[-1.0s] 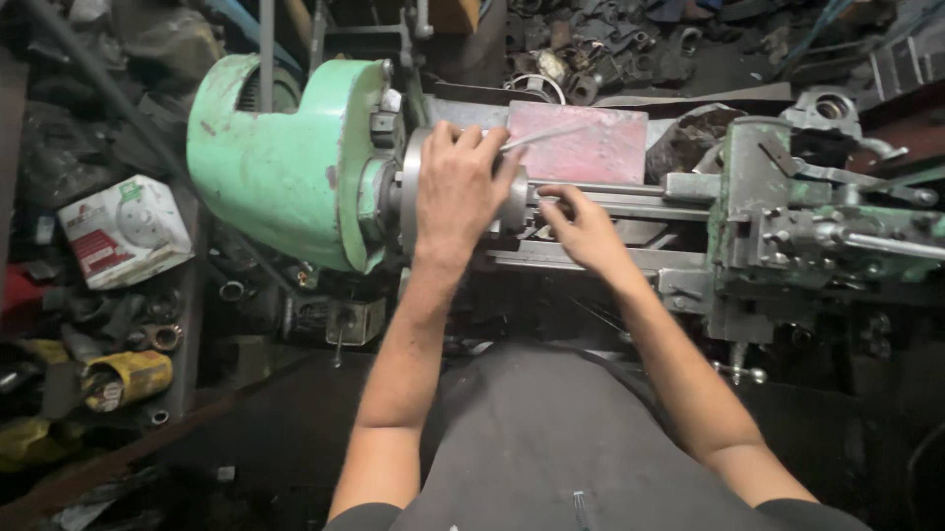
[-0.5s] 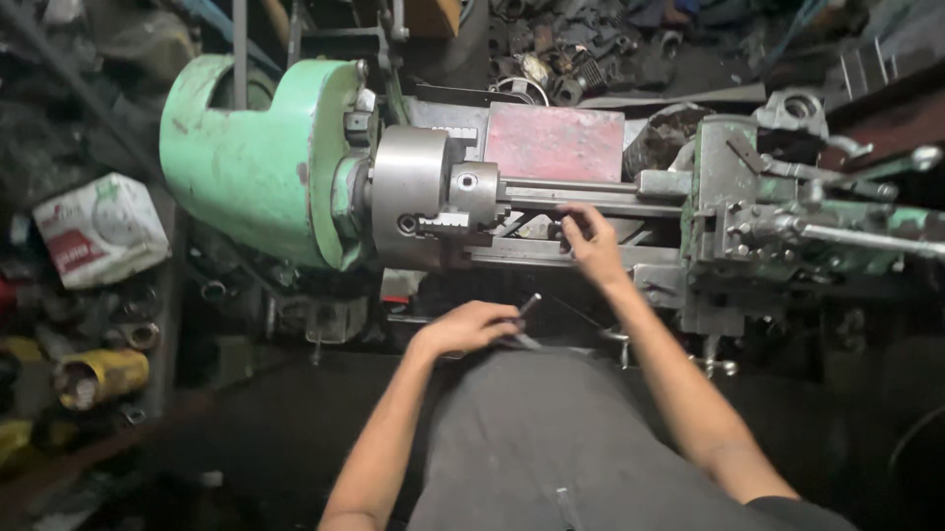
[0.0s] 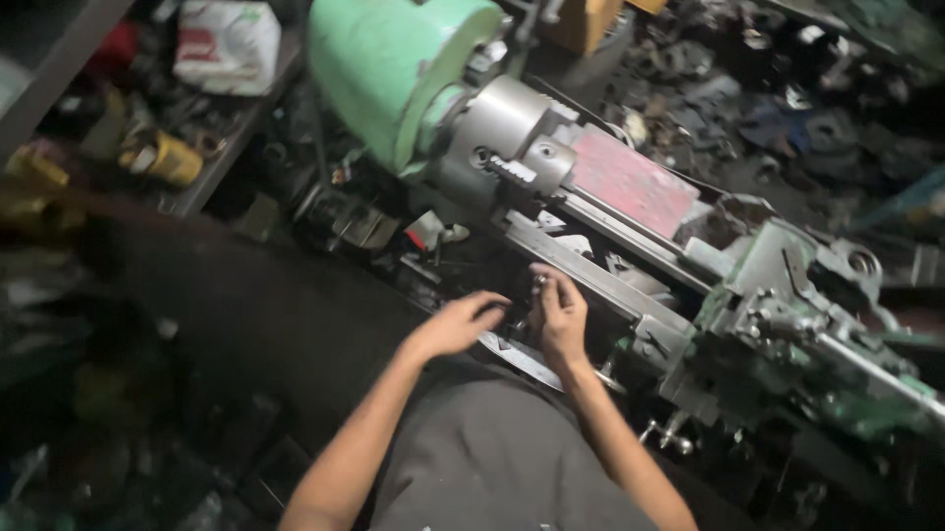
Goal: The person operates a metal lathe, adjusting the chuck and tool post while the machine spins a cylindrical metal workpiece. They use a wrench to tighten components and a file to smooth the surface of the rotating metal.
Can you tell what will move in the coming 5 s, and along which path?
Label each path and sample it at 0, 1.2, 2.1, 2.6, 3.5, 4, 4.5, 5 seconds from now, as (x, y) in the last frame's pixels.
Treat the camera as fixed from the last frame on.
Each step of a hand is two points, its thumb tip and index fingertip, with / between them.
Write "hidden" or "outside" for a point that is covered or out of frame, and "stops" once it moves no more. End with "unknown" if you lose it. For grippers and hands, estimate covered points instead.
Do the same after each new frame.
thin steel rod tool: (499, 308) (165, 396) outside outside outside outside outside outside
small cylindrical metal sleeve: (540, 283) (216, 365) outside outside outside outside outside outside
left hand: (500, 315)/(503, 302) (164, 392)/(165, 398) outside outside outside outside outside outside
right hand: (547, 280)/(535, 271) (213, 374)/(216, 360) outside outside outside outside outside outside

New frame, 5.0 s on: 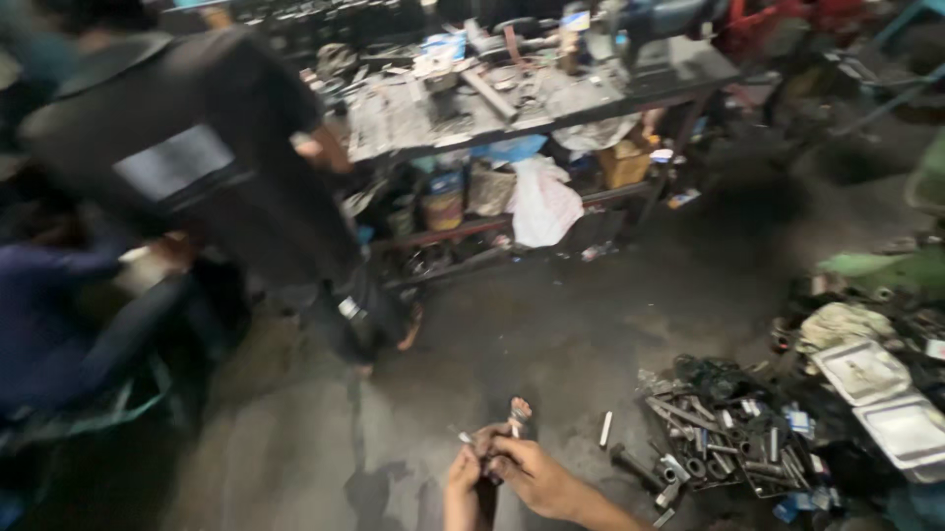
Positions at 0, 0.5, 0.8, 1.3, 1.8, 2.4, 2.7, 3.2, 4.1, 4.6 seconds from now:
thin steel rod tool: (468, 442) (486, 221) (462, 206) (437, 188) (428, 191) (424, 67) (420, 70) hidden hidden hidden
small cylindrical metal sleeve: (493, 462) (497, 220) hidden hidden hidden (492, 121) (517, 122) (507, 106) (481, 110) (495, 99)
aluminium engine cylinder head: (440, 91) (440, 91) (440, 91) (440, 91) (440, 91) (440, 91) (440, 91) (440, 91) (441, 88) (458, 130)
left hand: (465, 441)/(498, 423) (471, 216)/(495, 211) (472, 158)/(475, 147) (446, 182)/(444, 192) (434, 181)/(428, 197) (434, 79)/(429, 69) (429, 74)/(418, 73) (389, 61)/(389, 57) (463, 96)/(439, 77) (433, 102)/(438, 109)
right hand: (489, 465)/(482, 463) (487, 226)/(489, 217) (482, 173)/(480, 164) (476, 126)/(477, 127) (506, 65)/(508, 66) (491, 113)/(492, 123) (517, 114)/(516, 123) (504, 97)/(503, 107) (479, 102)/(479, 113) (493, 91)/(492, 101)

